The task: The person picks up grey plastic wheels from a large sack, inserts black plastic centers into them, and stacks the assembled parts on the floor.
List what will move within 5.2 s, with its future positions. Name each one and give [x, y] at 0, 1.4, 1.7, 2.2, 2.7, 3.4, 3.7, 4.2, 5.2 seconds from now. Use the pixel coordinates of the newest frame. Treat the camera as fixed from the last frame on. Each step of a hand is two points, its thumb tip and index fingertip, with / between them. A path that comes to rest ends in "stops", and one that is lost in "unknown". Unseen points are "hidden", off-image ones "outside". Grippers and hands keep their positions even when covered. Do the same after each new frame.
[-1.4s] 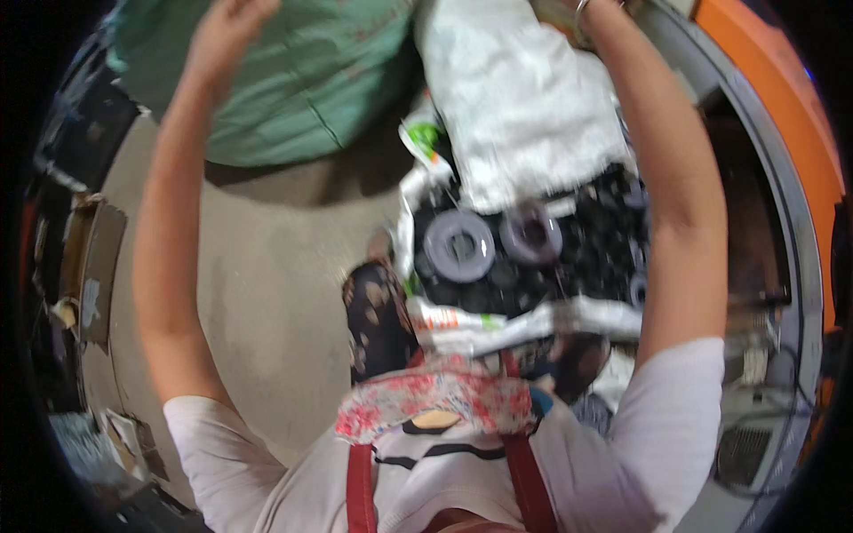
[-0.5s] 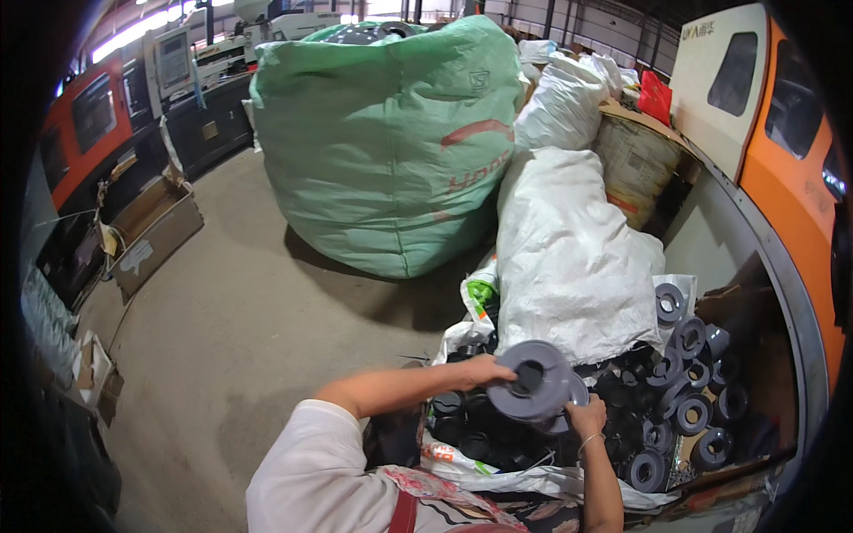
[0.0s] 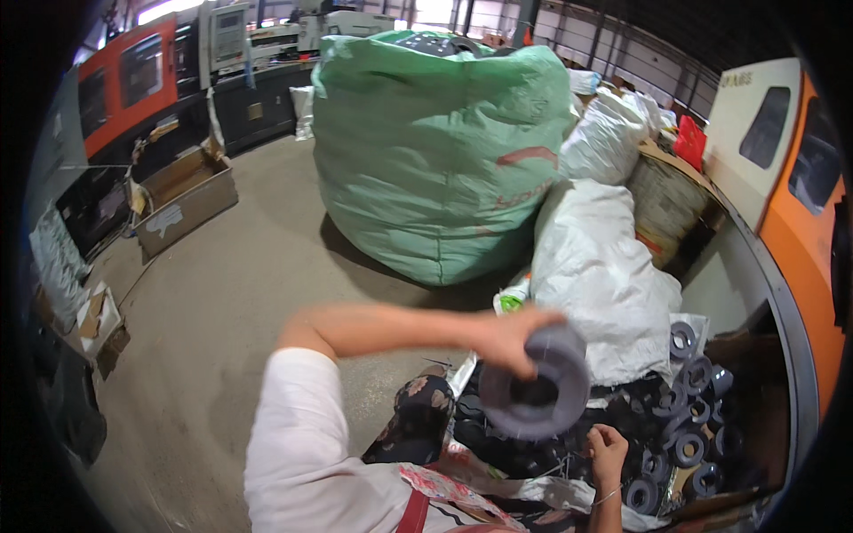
grey plastic wheel: hidden [688, 445] [688, 445] [645, 448] [521, 438] stops
grey plastic wheel: hidden [704, 479] [703, 479] [684, 465] [588, 453] stops
grey plastic wheel: hidden [694, 404] [694, 404] [694, 404] [695, 406] [638, 417] [584, 394] stops
left hand: [529, 373]/[564, 321] [460, 482]/[477, 480] [444, 479]/[455, 478] [457, 479]/[470, 481] [449, 481]/[461, 483] [443, 481]/[454, 482] [459, 481]/[471, 481] [430, 484]/[442, 486] [485, 421]/[492, 419]
right hand: [593, 429]/[592, 427] [687, 453]/[709, 462] [692, 464]/[712, 470] [660, 461]/[684, 458] [683, 413]/[690, 406] [633, 433]/[643, 422] [661, 421]/[668, 421] [687, 451]/[693, 463] [653, 483]/[678, 480]

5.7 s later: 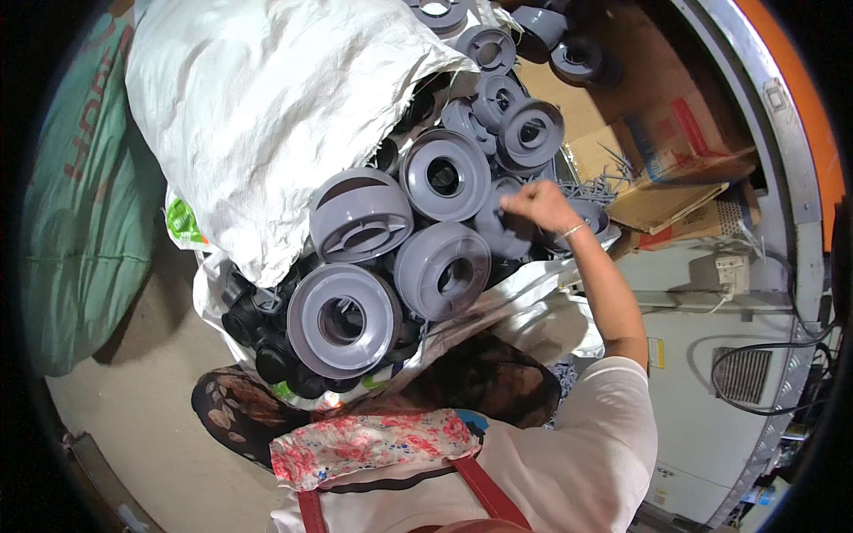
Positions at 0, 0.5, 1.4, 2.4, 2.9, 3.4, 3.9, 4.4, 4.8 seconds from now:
grey plastic wheel: [344, 320] [344, 320] [344, 320] [239, 322] [260, 306] [244, 313] [235, 325] [225, 337] [234, 337]
left hand: [282, 451]/[278, 453] [290, 441]/[287, 444] [185, 381]/[186, 378] [208, 354]/[212, 347] [227, 334]/[233, 326] [220, 334]/[224, 322] [215, 341]/[219, 329] [207, 351]/[210, 340] [210, 357]/[217, 344]
right hand: [509, 205]/[520, 206] [491, 106]/[523, 91] [509, 139]/[500, 101] [351, 348]/[328, 332] [391, 436]/[383, 432] [367, 384]/[379, 379] [338, 422]/[340, 421] [370, 462]/[370, 461] outside

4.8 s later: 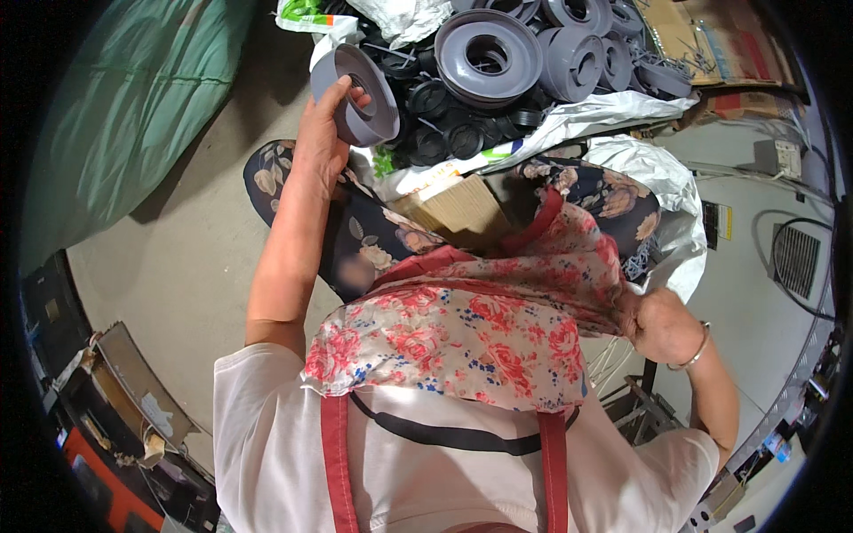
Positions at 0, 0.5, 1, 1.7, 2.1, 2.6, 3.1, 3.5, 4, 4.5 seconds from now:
grey plastic wheel: [355, 96] [337, 54] [339, 40] [353, 114] [395, 119] [402, 123] [394, 90] [416, 100] [416, 100] hidden
grey plastic wheel: [488, 56] [488, 56] [488, 56] [488, 56] [488, 56] [488, 56] [488, 56] [466, 23] [375, 83] [414, 105]
black plastic center cap: hidden hidden hidden hidden [412, 114] [413, 120] [426, 98] [411, 98] hidden hidden
black plastic center cap: hidden hidden hidden hidden hidden hidden hidden hidden [476, 119] [423, 106]
left hand: [346, 79]/[348, 81] [343, 38]/[332, 37] [349, 26]/[331, 31] [350, 107]/[350, 106] [366, 121]/[383, 114] [379, 134]/[389, 121] [408, 147]/[376, 90] [400, 74]/[402, 61] [368, 90]/[371, 89] [383, 111]/[394, 106]
right hand: [620, 316]/[625, 316] [527, 193]/[536, 193] [441, 221]/[456, 214] [438, 96]/[437, 94] [409, 142]/[413, 100] [409, 140]/[421, 99] [436, 105]/[452, 80] [466, 82]/[466, 45] [473, 116]/[474, 114] [422, 134]/[432, 70]

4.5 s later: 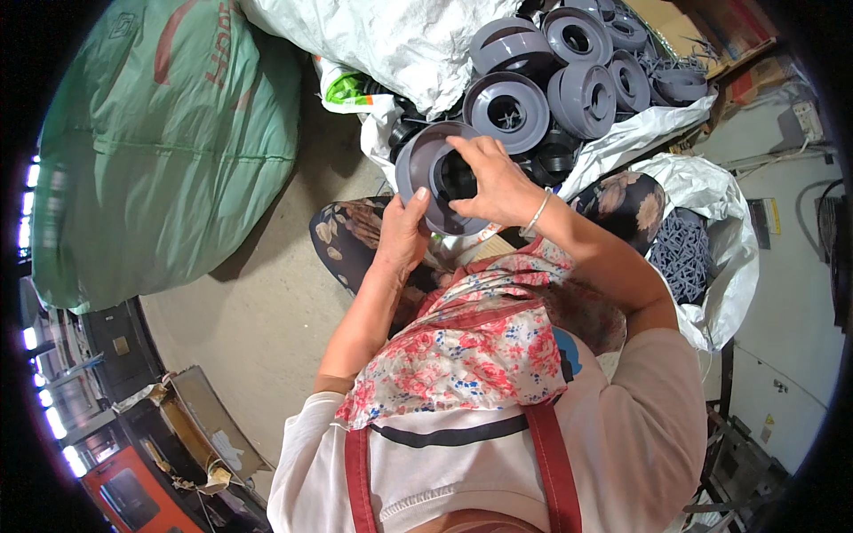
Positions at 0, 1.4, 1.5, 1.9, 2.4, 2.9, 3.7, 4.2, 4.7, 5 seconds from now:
grey plastic wheel: [513, 52] [513, 52] [513, 52] [513, 52] [513, 52] [513, 52] [511, 65] [468, 116] [399, 124] [401, 128]
grey plastic wheel: [507, 113] [476, 104] [474, 105] [414, 126] [458, 149] [464, 168] [431, 169] [441, 178] stops
grey plastic wheel: hidden hidden hidden hidden hidden hidden hidden hidden [529, 68] [584, 42]
black plastic center cap: [456, 176] hidden hidden [440, 187] hidden hidden hidden hidden hidden hidden
black plastic center cap: hidden hidden hidden [539, 140] [466, 147] [472, 171] [433, 180] stops
left hand: [421, 187]/[433, 179] [432, 118]/[449, 115] [437, 108]/[442, 108] [403, 137]/[412, 136] [433, 161]/[440, 150] [436, 171]/[447, 163] [448, 197]/[428, 164] [421, 124]/[447, 111] [412, 156]/[402, 126] [364, 142]/[384, 128]
right hand: [460, 201]/[457, 143] [472, 164]/[479, 114] [470, 161]/[478, 114] [541, 142]/[535, 139] [474, 179]/[472, 133] [484, 193]/[464, 149] [523, 80]/[503, 44] [515, 106]/[513, 82] [547, 124]/[546, 73] [538, 126]/[533, 120]

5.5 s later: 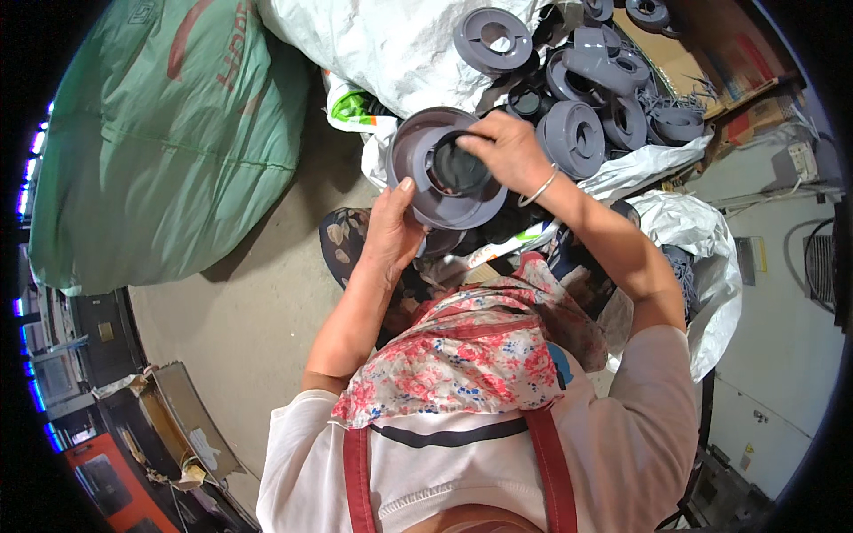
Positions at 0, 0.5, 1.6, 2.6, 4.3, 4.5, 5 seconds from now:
grey plastic wheel: [446, 168] [456, 189] [421, 172] [432, 203] [432, 203] hidden hidden
grey plastic wheel: [493, 40] [493, 40] [493, 40] [402, 102] [407, 172] [420, 200] [427, 219]
grey plastic wheel: [600, 69] [600, 69] [600, 69] [600, 69] [600, 69] [587, 79] [396, 71]
black plastic center cap: [460, 164] [465, 192] [451, 174] [424, 202] hidden hidden hidden
black plastic center cap: hidden hidden hidden [487, 135] hidden [422, 197] [423, 217]
left hand: [407, 178]/[425, 165] [420, 192]/[434, 179] [445, 232]/[416, 182] [360, 131]/[381, 121] [435, 237]/[400, 181] [437, 259]/[436, 202] [368, 93]/[389, 92]
right hand: [464, 147]/[471, 129] [489, 210]/[447, 172] [461, 154]/[474, 189] [490, 145]/[487, 125] [469, 148]/[486, 148] [542, 88]/[562, 71] [465, 85]/[459, 68]

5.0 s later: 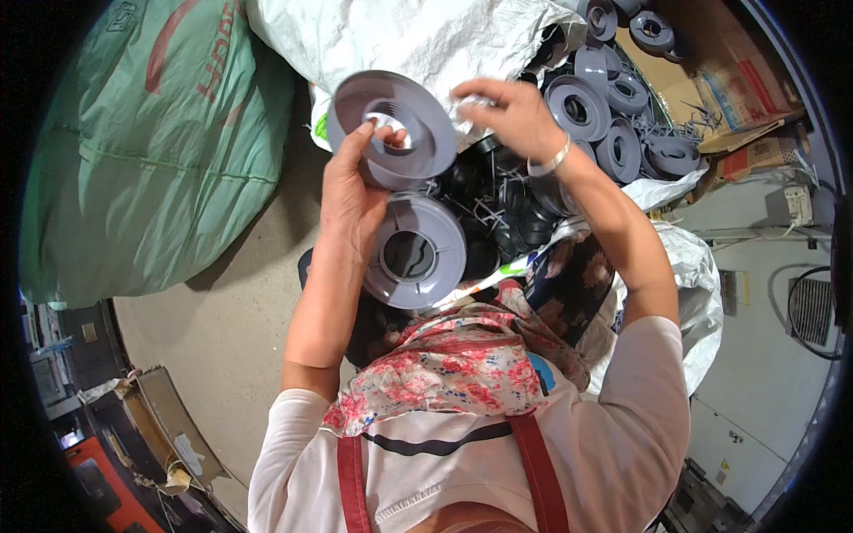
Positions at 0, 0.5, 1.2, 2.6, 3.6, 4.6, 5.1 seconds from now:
grey plastic wheel: [391, 129] [356, 136] [418, 200] [447, 280] [447, 280] [447, 280] [485, 279]
grey plastic wheel: [576, 109] [576, 109] [576, 109] [400, 134] [436, 167] [506, 207] [533, 265]
black plastic center cap: [516, 123] [511, 118] [438, 189] [452, 289] hidden hidden hidden
black plastic center cap: hidden hidden hidden hidden [440, 181] [522, 262] [545, 287]
left hand: [358, 126]/[381, 123] [359, 159]/[355, 138] [393, 212]/[406, 180] [375, 122]/[392, 122] [398, 197]/[410, 176] [464, 312]/[438, 241] [396, 213]/[383, 211]
right hand: [464, 120]/[459, 98] [502, 133]/[512, 101] [450, 218]/[416, 153] [453, 122]/[451, 115] [449, 207]/[437, 141] [508, 225]/[486, 214] [523, 313]/[551, 269]

